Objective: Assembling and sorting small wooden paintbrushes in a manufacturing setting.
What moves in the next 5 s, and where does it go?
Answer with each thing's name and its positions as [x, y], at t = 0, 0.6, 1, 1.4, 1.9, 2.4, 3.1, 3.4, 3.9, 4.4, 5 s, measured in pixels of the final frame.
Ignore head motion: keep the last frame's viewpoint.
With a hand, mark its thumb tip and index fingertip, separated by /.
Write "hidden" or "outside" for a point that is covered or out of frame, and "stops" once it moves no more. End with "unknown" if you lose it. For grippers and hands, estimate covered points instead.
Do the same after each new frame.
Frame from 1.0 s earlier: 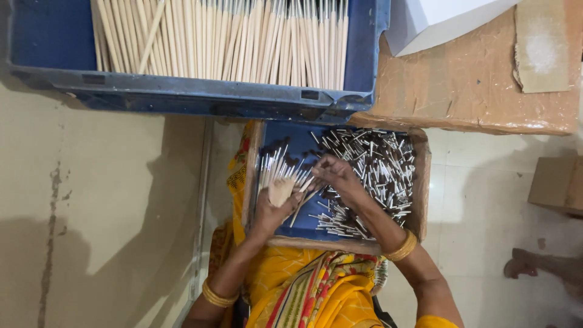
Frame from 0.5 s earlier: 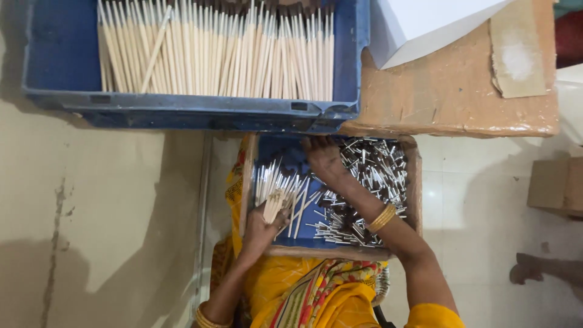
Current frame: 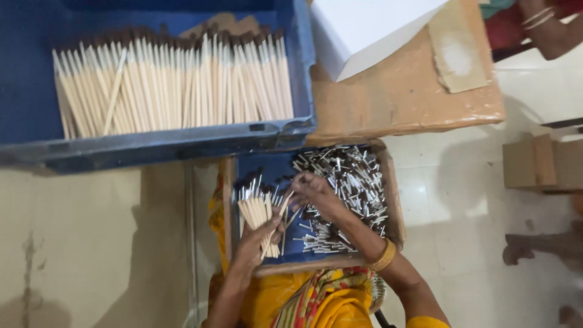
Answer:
bundle of wooden brush handles: [261, 223] [264, 218] [277, 226] [257, 218] [266, 217] [265, 216] [278, 220] [258, 223] [265, 217] [265, 223] [257, 220]
small wooden paintbrush: hidden hidden hidden hidden hidden [283, 215] [285, 202] hidden hidden hidden hidden
left hand: [276, 219]/[277, 211] [266, 224]/[263, 209] [269, 240]/[272, 223] [272, 221]/[271, 212] [279, 219]/[279, 213] [281, 214]/[283, 206] [278, 221]/[278, 206] [274, 216]/[276, 212] [274, 218]/[269, 208] [278, 226]/[276, 221] [272, 216]/[277, 211]
right hand: [296, 185]/[293, 187] [306, 187]/[301, 180] [294, 188]/[290, 181] [299, 172]/[300, 167] [303, 179]/[301, 181] [306, 180]/[304, 182] [291, 186]/[292, 188] [285, 188]/[285, 190] [295, 182]/[296, 176] [299, 184]/[298, 181] [296, 185]/[295, 185]

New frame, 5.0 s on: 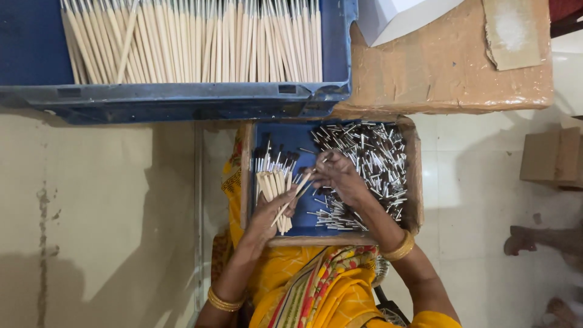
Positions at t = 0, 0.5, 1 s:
bundle of wooden brush handles: [274, 195] [275, 195] [295, 201]
small wooden paintbrush: [293, 195] [297, 194] [303, 181]
left hand: [291, 192]/[295, 188] [295, 194]/[298, 189] [293, 205]/[297, 186]

